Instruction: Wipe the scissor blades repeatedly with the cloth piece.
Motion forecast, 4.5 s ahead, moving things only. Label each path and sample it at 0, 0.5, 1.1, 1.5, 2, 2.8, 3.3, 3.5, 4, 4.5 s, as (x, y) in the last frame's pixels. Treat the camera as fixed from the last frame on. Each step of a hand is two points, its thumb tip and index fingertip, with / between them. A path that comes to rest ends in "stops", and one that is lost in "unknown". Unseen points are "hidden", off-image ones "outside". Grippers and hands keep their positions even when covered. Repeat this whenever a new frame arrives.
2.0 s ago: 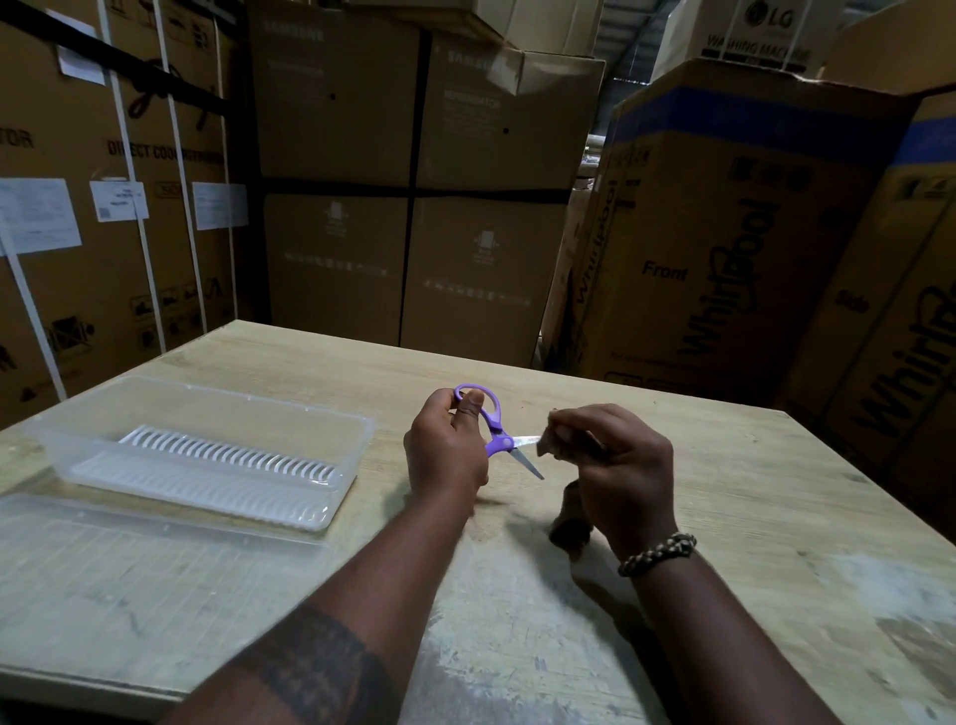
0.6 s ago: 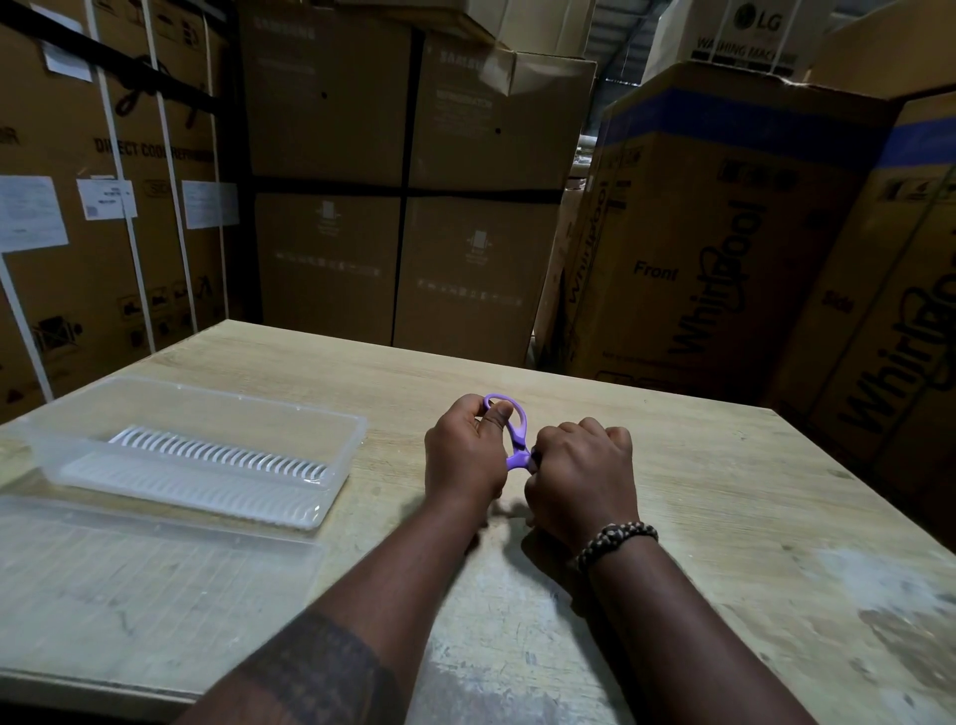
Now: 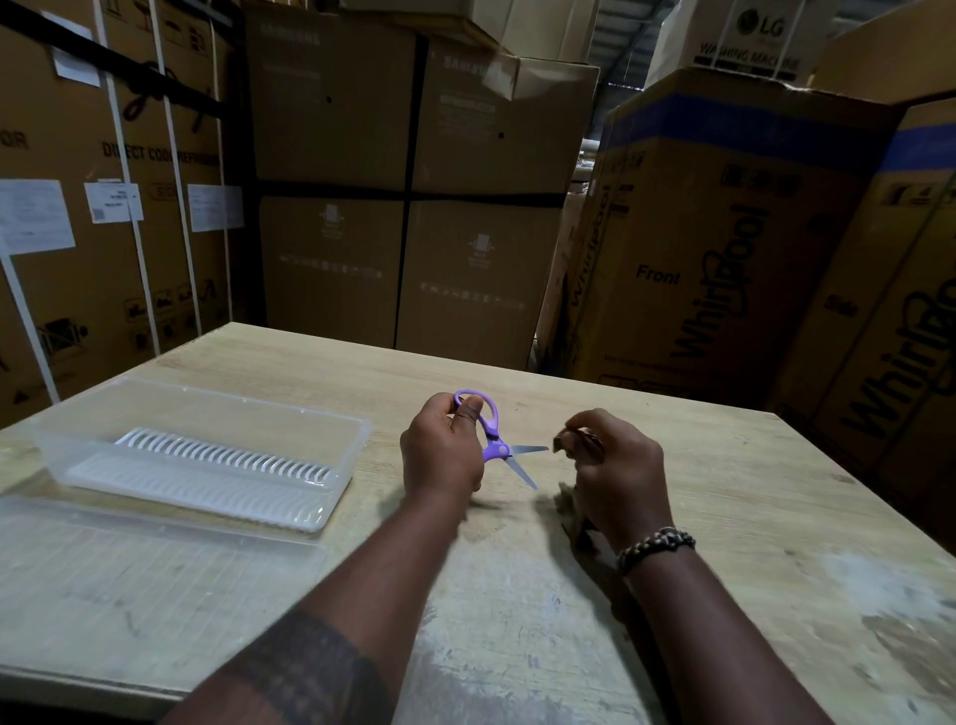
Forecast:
purple-handled scissors: (494, 445) (503, 445) (513, 457) (503, 450) (511, 455) (522, 460) (488, 444) (488, 438) stops
small dark cloth piece: (571, 501) (525, 463) (555, 494) (573, 498) (532, 476) (554, 498) (586, 498) (566, 497) (516, 457) (510, 456)
left hand: (468, 393)/(468, 422) (481, 393)/(476, 424) (492, 403)/(488, 434) (484, 396)/(480, 427) (494, 405)/(489, 434) (502, 406)/(498, 433) (465, 391)/(464, 421) (459, 388)/(461, 410) (455, 389)/(456, 409) (449, 390)/(451, 409)
right hand: (570, 441)/(565, 434) (518, 453)/(517, 447) (563, 468)/(558, 479) (571, 434)/(568, 427) (528, 457)/(524, 477) (555, 464)/(553, 488) (599, 450)/(589, 473) (566, 441)/(568, 433) (512, 459)/(519, 448) (535, 463)/(512, 458)

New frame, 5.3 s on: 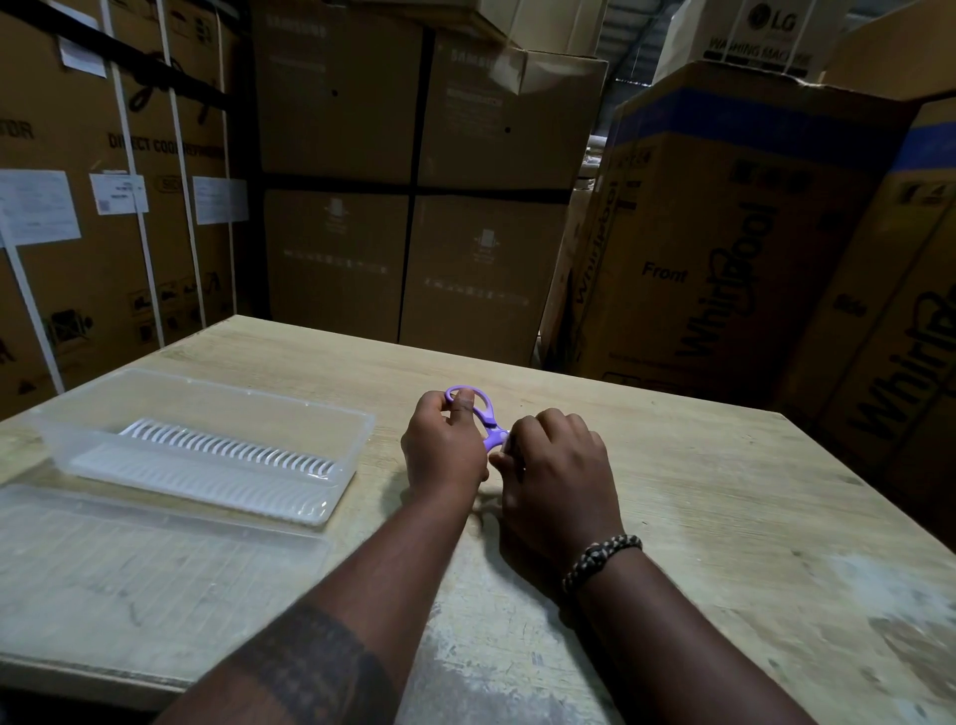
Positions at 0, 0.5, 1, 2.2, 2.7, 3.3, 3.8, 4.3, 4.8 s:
purple-handled scissors: (491, 431) (489, 429) (494, 432) (487, 431) (490, 432) (496, 432) (491, 431) (486, 429) (519, 447)
small dark cloth piece: (506, 448) (513, 456) (513, 459) (509, 451) hidden hidden (516, 501) (574, 449) (548, 479)
left hand: (459, 385)/(462, 405) (454, 384)/(459, 403) (464, 384)/(467, 405) (460, 382)/(460, 411) (465, 384)/(468, 412) (466, 389)/(468, 417) (458, 382)/(463, 410) (457, 381)/(459, 408) (505, 393)/(499, 417)
right hand: (507, 453)/(522, 456) (527, 457)/(519, 453) (530, 463)/(531, 462) (519, 438)/(518, 447) (522, 466)/(521, 465) (536, 478)/(525, 482) (551, 491)/(542, 488) (579, 443)/(578, 451) (552, 446)/(538, 437)

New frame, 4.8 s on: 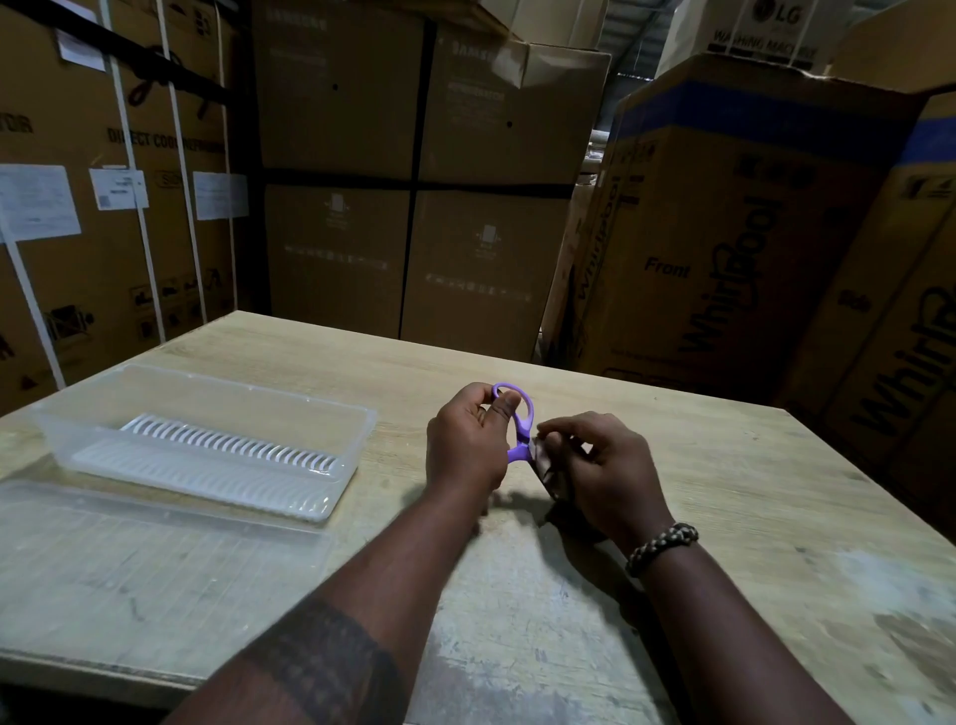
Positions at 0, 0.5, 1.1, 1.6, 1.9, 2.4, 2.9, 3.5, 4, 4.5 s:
purple-handled scissors: (521, 442) (526, 445) (496, 430) (510, 432) (503, 433) (505, 436) (504, 436) (494, 432) (495, 433) (490, 427)
small dark cloth piece: (551, 475) (549, 475) (565, 486) (537, 448) (567, 443) (567, 445) (564, 443) (527, 454) (525, 454) (532, 466)
left hand: (508, 388)/(502, 412) (508, 391)/(503, 417) (472, 376)/(468, 405) (487, 378)/(482, 408) (476, 382)/(473, 413) (479, 386)/(478, 416) (476, 386)/(474, 415) (465, 382)/(465, 411) (468, 383)/(466, 413) (463, 375)/(463, 404)
right hand: (555, 442)/(541, 433) (540, 454)/(548, 467) (562, 430)/(560, 414) (548, 445)/(534, 445) (588, 446)/(564, 444) (593, 454)/(567, 446) (574, 440)/(558, 432) (539, 451)/(536, 458) (534, 457)/(536, 464) (553, 472)/(542, 470)

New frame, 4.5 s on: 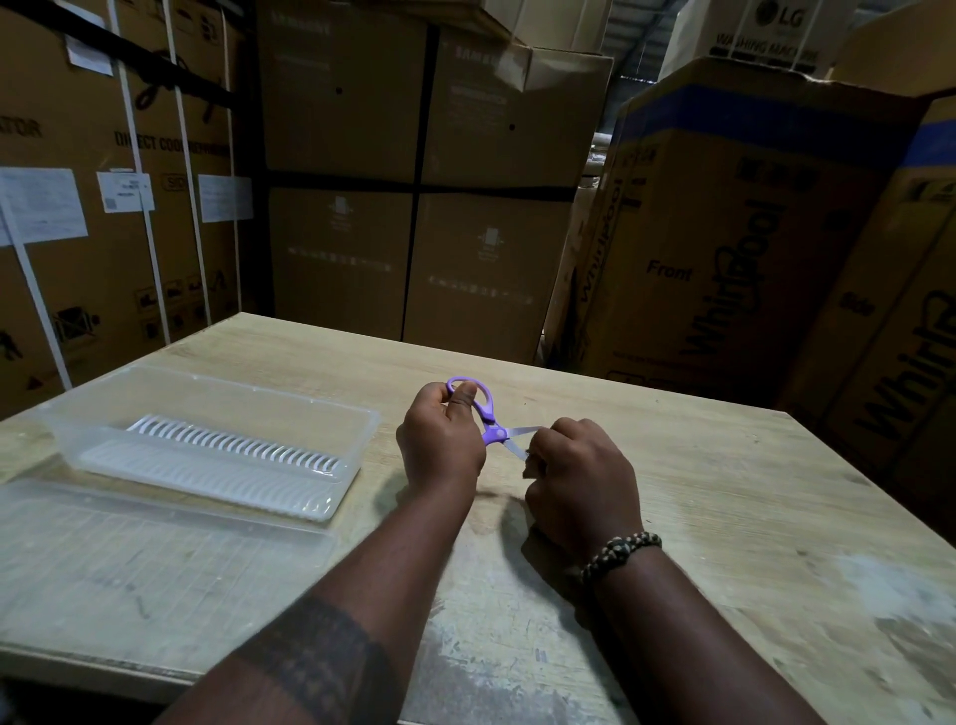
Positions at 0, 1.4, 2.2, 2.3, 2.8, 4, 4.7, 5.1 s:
purple-handled scissors: (491, 429) (507, 435) (507, 440) (508, 440) (502, 436) (501, 435) (495, 434) (513, 442)
small dark cloth piece: (533, 468) (559, 453) (555, 440) (527, 455) (522, 446) (521, 471) (534, 470) (536, 458)
left hand: (465, 378)/(464, 407) (485, 380)/(485, 400) (487, 387)/(482, 414) (490, 389)/(486, 413) (477, 385)/(473, 413) (478, 384)/(474, 414) (472, 381)/(468, 415) (494, 387)/(489, 413)
right hand: (554, 474)/(543, 472) (587, 460)/(565, 459) (562, 438)/(554, 449) (536, 445)/(531, 455) (540, 446)/(537, 457) (535, 488)/(533, 485) (549, 467)/(544, 477) (537, 451)/(534, 458)

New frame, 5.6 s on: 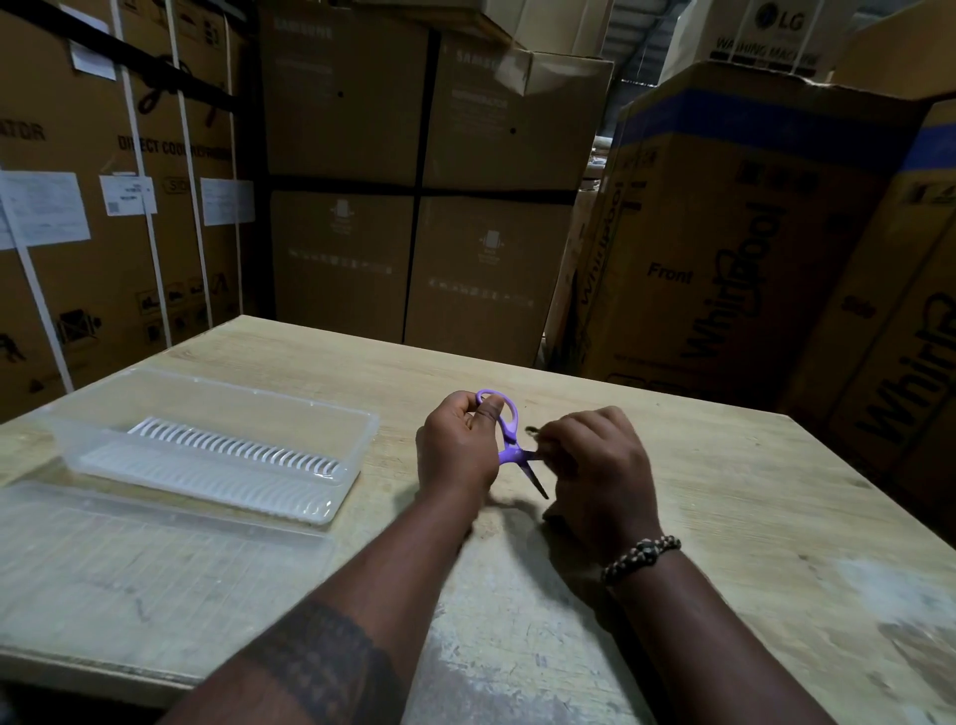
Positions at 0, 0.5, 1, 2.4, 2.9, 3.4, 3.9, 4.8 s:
purple-handled scissors: (511, 447) (501, 443) (492, 437) (540, 438) (546, 435) (525, 443) (509, 426) (520, 438)
small dark cloth piece: (545, 447) (567, 445) (533, 472) (564, 498) (567, 492) (551, 501) (569, 492) (553, 445)
left hand: (490, 392)/(487, 421) (478, 389)/(476, 417) (463, 384)/(464, 411) (535, 392)/(534, 393) (490, 371)/(516, 416) (498, 395)/(528, 431) (474, 386)/(498, 415) (496, 395)/(511, 429)
right hand: (548, 449)/(543, 450) (577, 447)/(574, 450) (550, 481)/(546, 483) (544, 455)/(547, 442) (569, 438)/(571, 439) (568, 449)/(558, 452) (561, 465)/(572, 456) (554, 445)/(543, 442)

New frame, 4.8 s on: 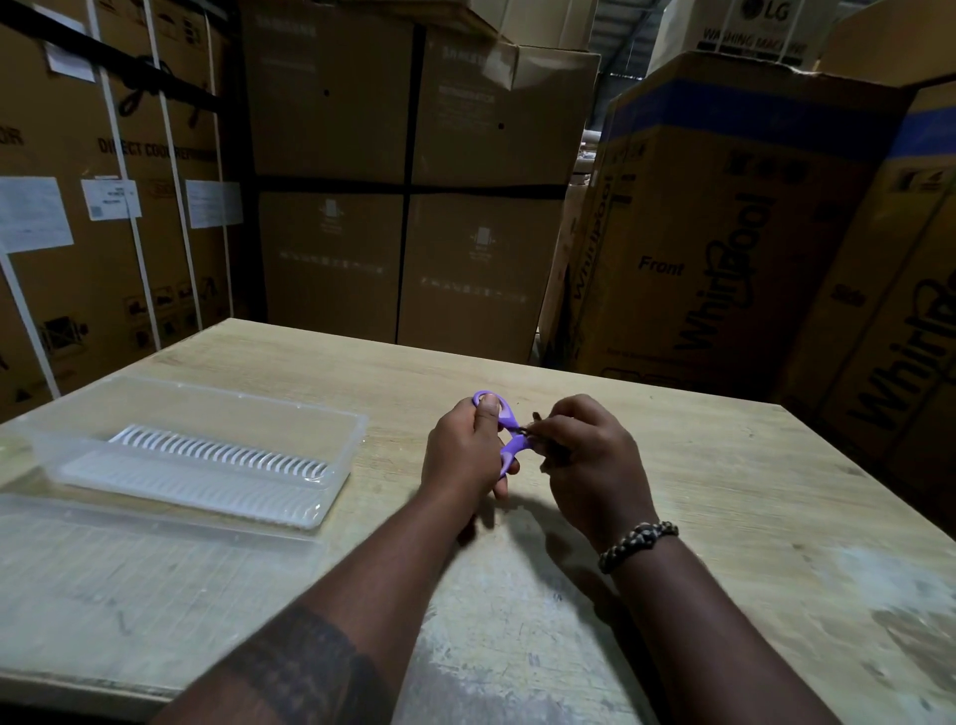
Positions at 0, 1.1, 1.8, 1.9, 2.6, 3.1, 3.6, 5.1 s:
purple-handled scissors: (511, 435) (508, 426) (528, 445) (533, 448) (516, 436) (515, 434) (514, 435) (490, 418)
small dark cloth piece: (544, 441) (545, 436) (553, 448) (556, 448) (548, 439) (576, 425) (587, 425) (513, 420)
left hand: (485, 393)/(502, 426) (473, 388)/(497, 416) (509, 398)/(521, 434) (513, 398)/(524, 435) (492, 393)/(511, 424) (483, 393)/(502, 423) (481, 394)/(500, 424) (450, 385)/(477, 410)
right hand: (545, 441)/(534, 439) (561, 444)/(546, 444) (561, 449)/(551, 451) (562, 446)/(554, 451) (546, 440)/(541, 429) (577, 433)/(571, 415) (586, 430)/(579, 418) (525, 449)/(514, 428)

